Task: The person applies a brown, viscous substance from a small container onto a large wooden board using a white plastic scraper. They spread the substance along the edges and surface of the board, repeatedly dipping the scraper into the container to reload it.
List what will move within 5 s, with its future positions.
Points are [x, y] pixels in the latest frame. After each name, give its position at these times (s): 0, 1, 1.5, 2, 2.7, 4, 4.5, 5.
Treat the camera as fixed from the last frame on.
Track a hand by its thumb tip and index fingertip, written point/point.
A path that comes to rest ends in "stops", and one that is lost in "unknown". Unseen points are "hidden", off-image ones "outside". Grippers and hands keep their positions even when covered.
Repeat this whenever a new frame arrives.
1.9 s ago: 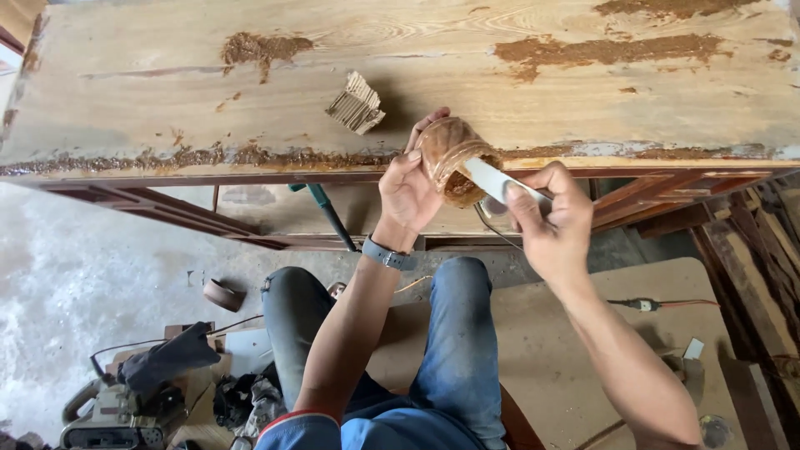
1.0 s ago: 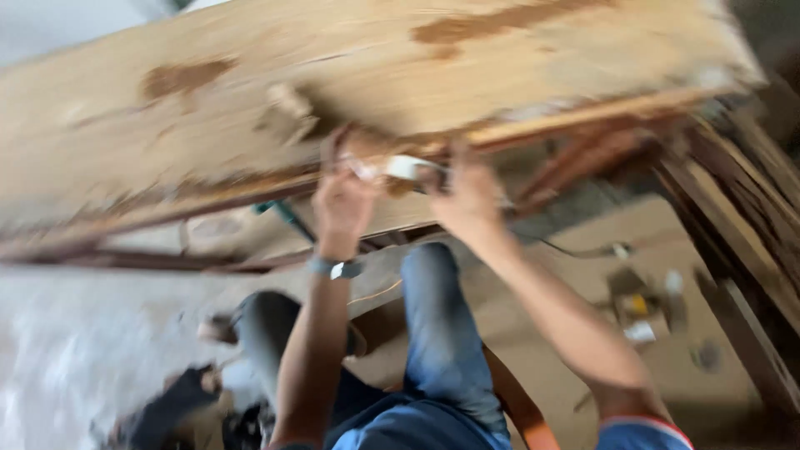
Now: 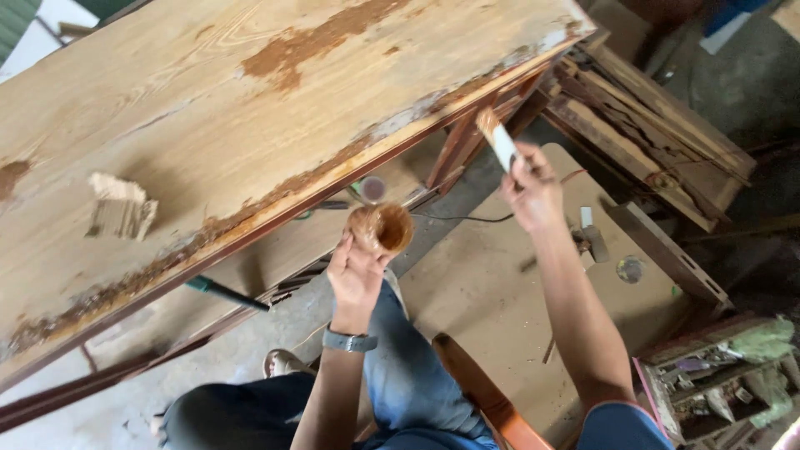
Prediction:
small plastic cup of brown paste: [381, 230] [367, 242] stops
white plastic scraper: [500, 141] [539, 74] [554, 73] [539, 70] [516, 87] [550, 77] [509, 91] [547, 68]
left hand: [345, 232]/[356, 221] [338, 247]/[352, 226] stops
right hand: [515, 157]/[512, 147] [573, 99]/[549, 78] [577, 99]/[559, 78] [562, 95]/[546, 84] [543, 110]/[527, 98] [564, 98]/[553, 85] [534, 119]/[518, 108] [568, 86]/[556, 70]

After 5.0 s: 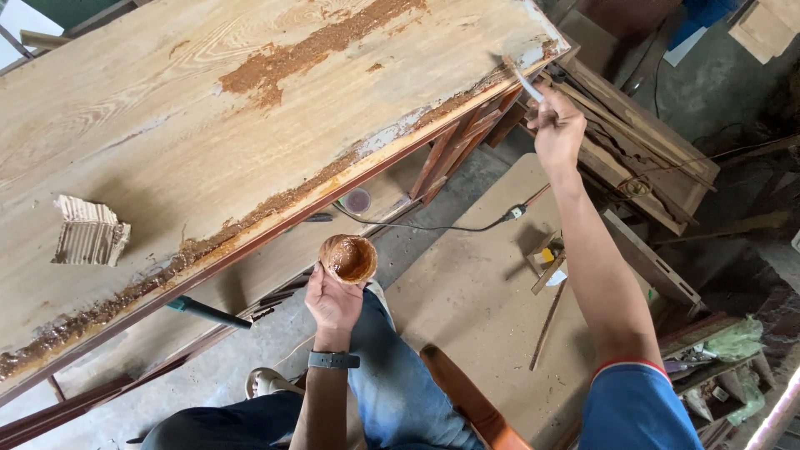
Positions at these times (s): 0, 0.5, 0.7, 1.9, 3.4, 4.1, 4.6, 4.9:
small plastic cup of brown paste: [349, 259] [346, 259] [346, 259] [347, 259] [342, 262] [279, 266] [235, 285] [217, 277]
white plastic scraper: [526, 84] [503, 99] [489, 104] [460, 124] [386, 265] [322, 293] [279, 322] [241, 336]
left hand: [319, 266]/[336, 243] [317, 264]/[329, 246] [316, 265]/[329, 246] [317, 265]/[329, 247] [310, 260]/[310, 243] [235, 279]/[239, 225] [187, 307]/[178, 248] [160, 304]/[162, 260]
right hand: [547, 101]/[535, 85] [527, 117]/[512, 106] [518, 129]/[498, 119] [483, 161]/[464, 145] [399, 268]/[392, 261] [357, 306]/[350, 310] [306, 322]/[301, 325] [267, 339]/[259, 336]

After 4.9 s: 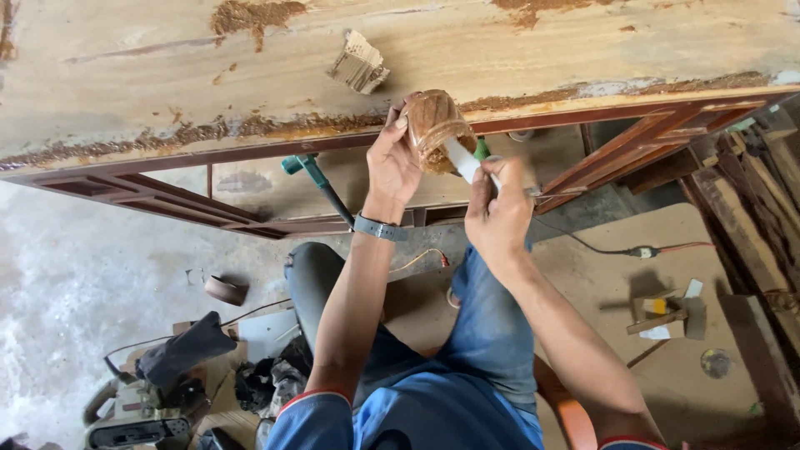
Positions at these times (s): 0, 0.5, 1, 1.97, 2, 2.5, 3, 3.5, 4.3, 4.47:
small plastic cup of brown paste: [439, 129] [405, 133] [396, 136] [382, 136] [381, 136] [376, 137] [369, 132] [370, 139] [354, 158] [357, 156]
white plastic scraper: [465, 161] [430, 158] [424, 158] [406, 144] [403, 142] [396, 134] [382, 120] [372, 136] [356, 164] [377, 153]
left hand: [399, 125]/[409, 99] [371, 136]/[385, 113] [364, 140]/[378, 121] [348, 148]/[367, 129] [349, 150]/[367, 131] [343, 148]/[351, 115] [338, 139]/[362, 122] [339, 136]/[378, 130] [335, 137]/[372, 149] [321, 138]/[368, 143]
right hand: [480, 173]/[477, 168] [450, 169]/[447, 165] [445, 171]/[447, 167] [428, 149]/[428, 133] [427, 147]/[427, 131] [419, 141]/[422, 127] [413, 136]/[398, 105] [359, 143]/[388, 124] [368, 168]/[356, 168] [421, 142]/[402, 145]

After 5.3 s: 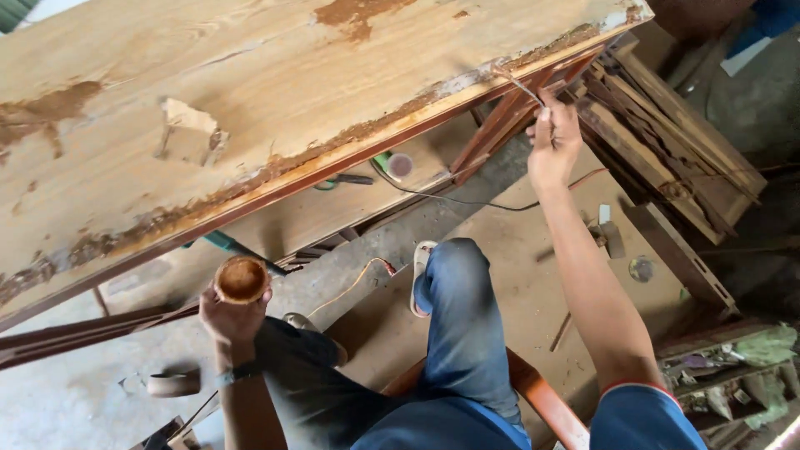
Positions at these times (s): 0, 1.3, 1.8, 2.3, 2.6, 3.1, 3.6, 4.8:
white plastic scraper: [522, 87] [530, 77] [501, 89] [510, 87] [495, 102] [492, 101] [460, 107] [460, 97]
right hand: [551, 110]/[541, 94] [545, 122]/[544, 82] [523, 128]/[513, 94] [529, 113]/[527, 96] [509, 131]/[507, 113] [511, 127]/[506, 109] [483, 133]/[479, 113] [477, 127]/[464, 104]

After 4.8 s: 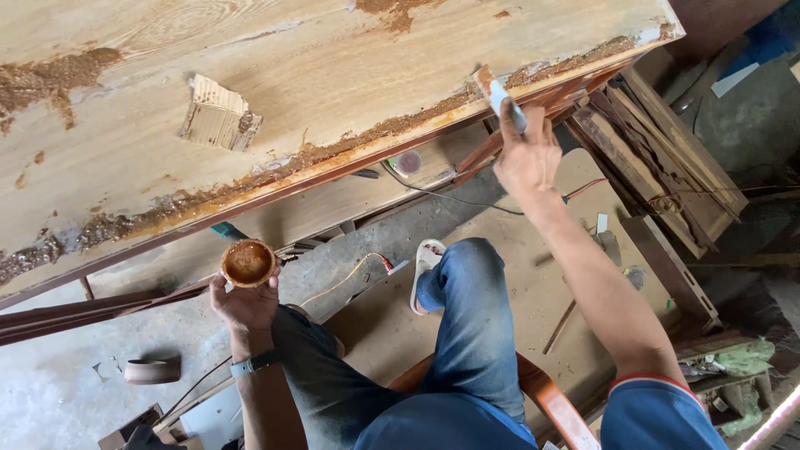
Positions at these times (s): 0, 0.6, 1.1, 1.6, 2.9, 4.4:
white plastic scraper: [499, 96] [491, 107] [470, 116] [467, 123] [488, 111] [481, 114]
right hand: [513, 129]/[502, 104] [514, 129]/[500, 115] [474, 155]/[472, 124] [486, 160]/[474, 134] [512, 138]/[492, 131] [501, 144]/[480, 126]

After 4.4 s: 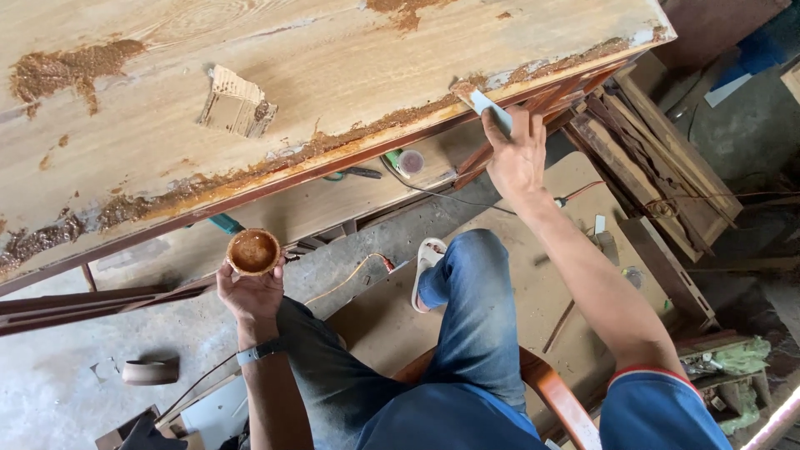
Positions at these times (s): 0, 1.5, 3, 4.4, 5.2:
small plastic cup of brown paste: [254, 252] [255, 252] [284, 233] [274, 229] [236, 261]
white plastic scraper: [485, 106] [476, 90] [325, 268] [299, 243] [295, 247]
left hand: [226, 263]/[259, 241] [226, 263]/[259, 241] [245, 261]/[255, 226] [226, 245]/[256, 209] [181, 260]/[212, 228]
right hand: [504, 136]/[484, 118] [505, 123]/[483, 108] [352, 268]/[347, 265] [331, 233]/[320, 218] [287, 270]/[240, 282]

